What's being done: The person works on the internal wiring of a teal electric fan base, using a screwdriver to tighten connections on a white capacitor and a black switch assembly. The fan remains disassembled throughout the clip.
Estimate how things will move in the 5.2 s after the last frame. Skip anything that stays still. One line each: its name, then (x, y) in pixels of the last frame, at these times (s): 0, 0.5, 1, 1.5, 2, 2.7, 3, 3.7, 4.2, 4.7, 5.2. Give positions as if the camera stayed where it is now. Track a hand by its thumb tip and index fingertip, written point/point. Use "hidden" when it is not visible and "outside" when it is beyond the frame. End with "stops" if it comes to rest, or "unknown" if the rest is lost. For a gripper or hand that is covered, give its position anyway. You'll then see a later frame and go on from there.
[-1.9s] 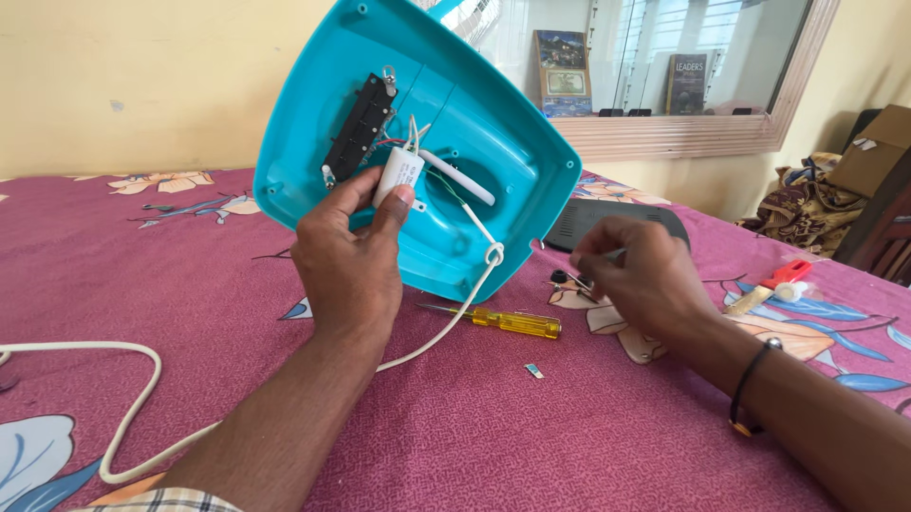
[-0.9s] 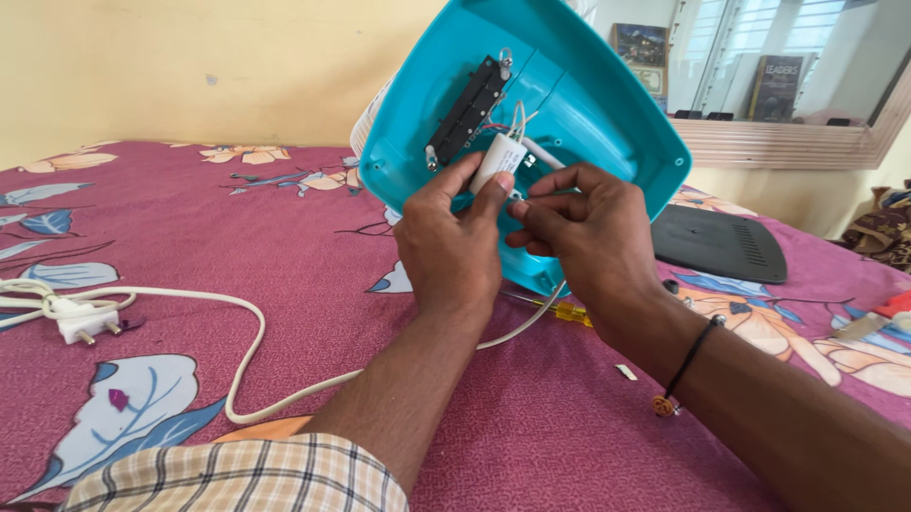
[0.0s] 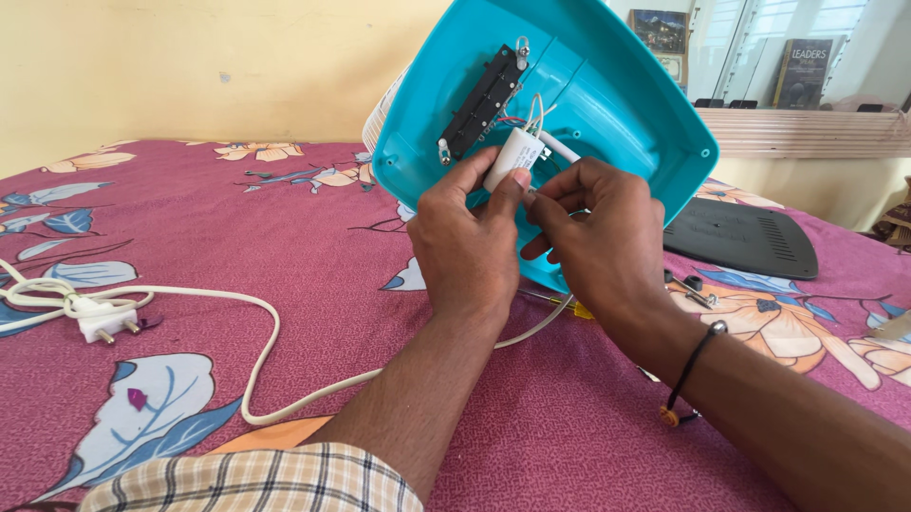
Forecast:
yellow-handled screwdriver: (578, 309) (578, 309) (578, 309) (578, 309) (578, 309) (578, 309) (578, 309) (578, 309) (578, 309) (595, 298) (664, 271)
left hand: (524, 172)/(501, 154) (529, 172)/(508, 151) (532, 172)/(507, 147) (533, 174)/(511, 149) (531, 183)/(509, 159) (537, 192)/(516, 156) (534, 195)/(513, 165) (532, 187)/(521, 152) (528, 178)/(514, 153) (522, 181)/(507, 161) (521, 182)/(509, 162)
right hand: (529, 195)/(539, 208) (532, 186)/(532, 211) (533, 208)/(550, 181) (543, 201)/(549, 193) (537, 199)/(546, 190) (534, 192)/(547, 202) (536, 196)/(559, 182) (533, 193)/(556, 201) (580, 208)/(597, 219) (601, 316)/(612, 294) (671, 284)/(651, 269)

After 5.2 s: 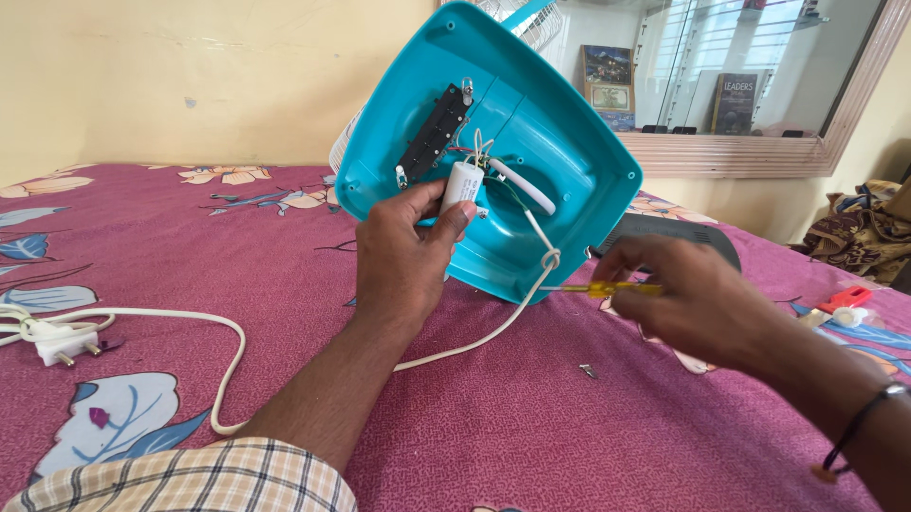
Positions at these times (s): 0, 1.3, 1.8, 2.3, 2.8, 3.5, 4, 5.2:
yellow-handled screwdriver: (606, 289) (538, 155) (561, 227) (553, 248) (548, 255) (505, 256) (498, 258) (506, 243)
left hand: (472, 208)/(461, 189) (473, 204)/(461, 189) (477, 208)/(460, 192) (479, 210)/(460, 191) (480, 212)/(456, 193) (472, 211)/(446, 191) (468, 214)/(433, 193) (487, 210)/(466, 198)
right hand: (618, 300)/(601, 286) (554, 165)/(547, 140) (554, 229)/(549, 214) (555, 255)/(549, 237) (537, 257)/(535, 244) (508, 256)/(495, 256) (506, 252)/(486, 267) (515, 247)/(488, 258)

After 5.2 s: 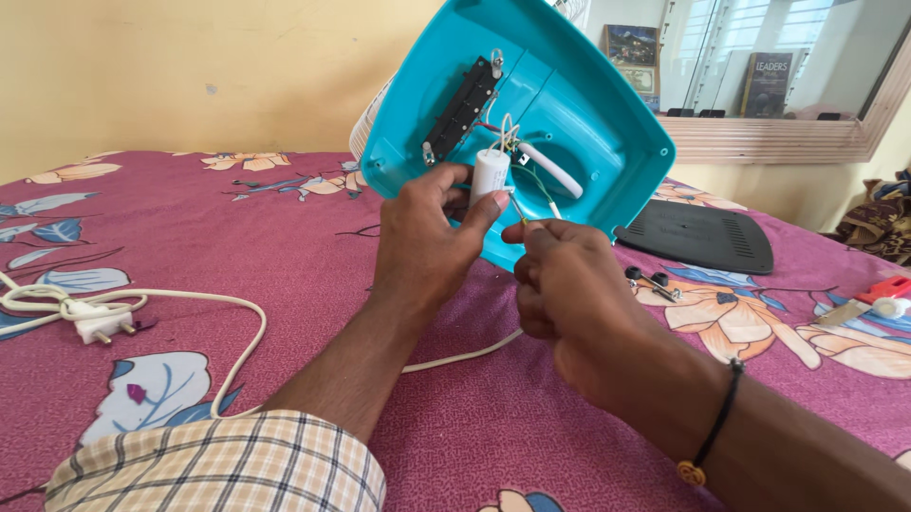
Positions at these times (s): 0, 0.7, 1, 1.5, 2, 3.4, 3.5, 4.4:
right hand: (536, 230)/(508, 241) (535, 237)/(514, 250) (528, 234)/(523, 232) (529, 234)/(529, 228) (532, 234)/(536, 231) (519, 235)/(521, 209) (522, 232)/(525, 213) (546, 230)/(531, 233)

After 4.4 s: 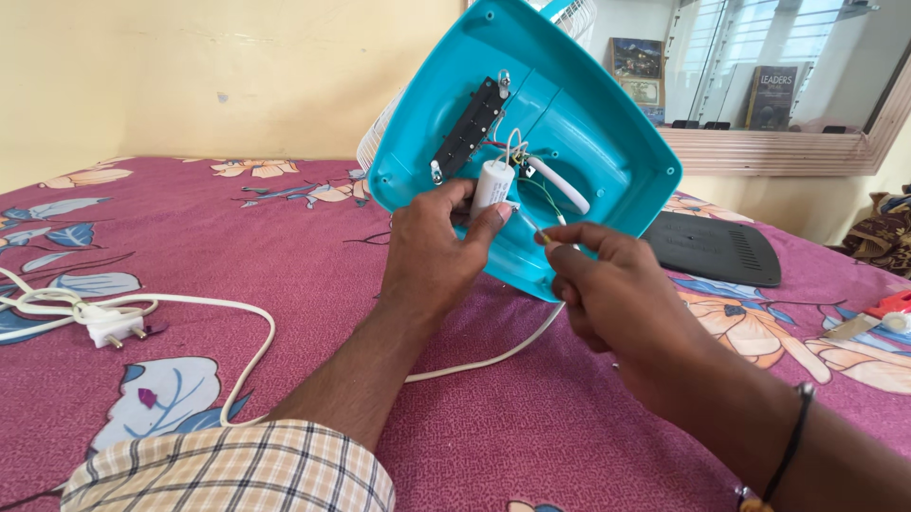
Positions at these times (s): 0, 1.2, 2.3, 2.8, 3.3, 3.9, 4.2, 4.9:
left hand: (510, 205)/(495, 198) (525, 226)/(494, 186) (512, 192)/(486, 194) stops
right hand: (552, 243)/(537, 245) (536, 244)/(536, 219) (551, 230)/(521, 229) (546, 243)/(535, 240) (551, 248)/(547, 250) (546, 241)/(547, 257) (544, 239)/(543, 260) (541, 235)/(517, 263)

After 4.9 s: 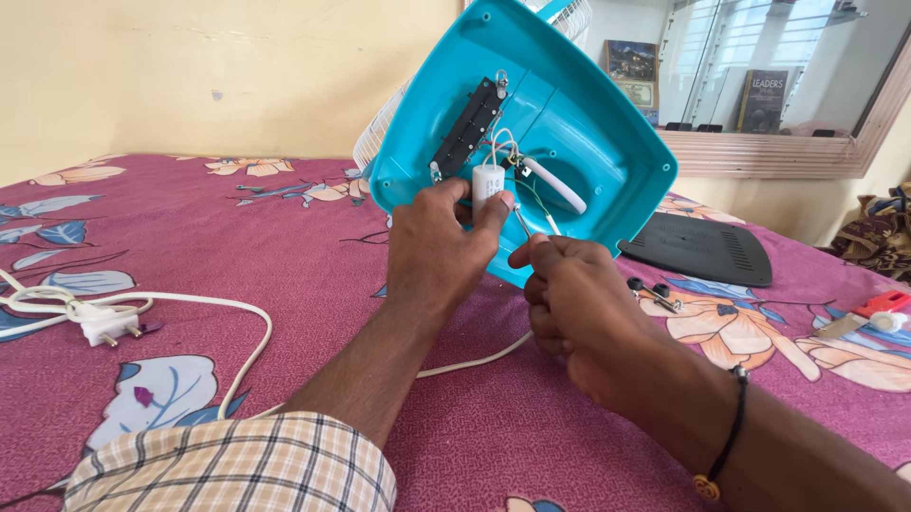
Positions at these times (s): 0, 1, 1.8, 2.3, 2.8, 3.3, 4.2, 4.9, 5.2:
yellow-handled screwdriver: (532, 240) (574, 236) (565, 251) (561, 251) (561, 250) (560, 251) (533, 247) (585, 250) (574, 255)
right hand: (536, 237)/(512, 264) (559, 250)/(542, 231) (554, 252)/(543, 220) (543, 252)/(539, 222) (551, 251)/(543, 227) (544, 249)/(538, 224) (539, 234)/(511, 243) (573, 233)/(554, 228) (566, 263)/(557, 224)

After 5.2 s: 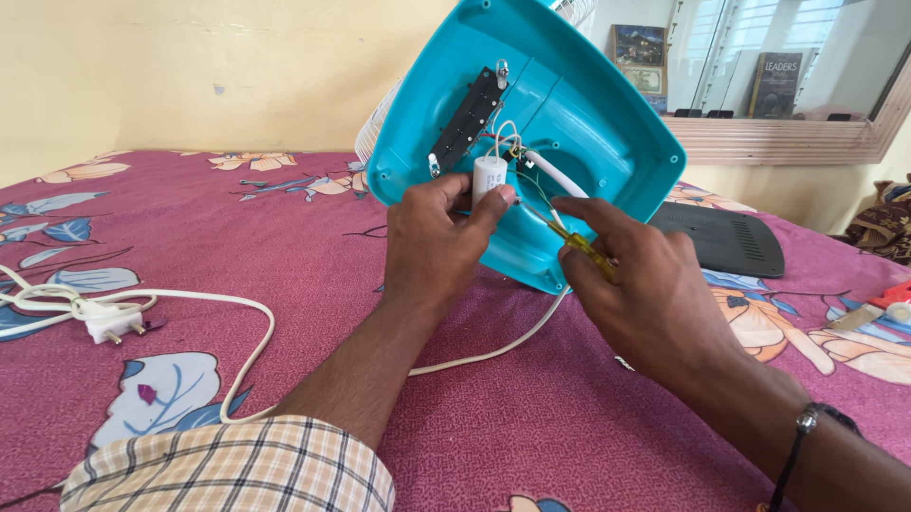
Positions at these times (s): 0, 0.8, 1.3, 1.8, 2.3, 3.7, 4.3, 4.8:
yellow-handled screwdriver: (579, 246) (553, 246) (538, 237) (545, 239) (593, 234) (570, 243) (568, 243) (553, 237)
right hand: (571, 254)/(562, 215) (546, 250)/(534, 215) (535, 250)/(518, 261) (552, 226)/(513, 234) (590, 207)/(554, 231) (563, 250)/(548, 220) (560, 248)/(549, 222) (549, 242)/(547, 222)

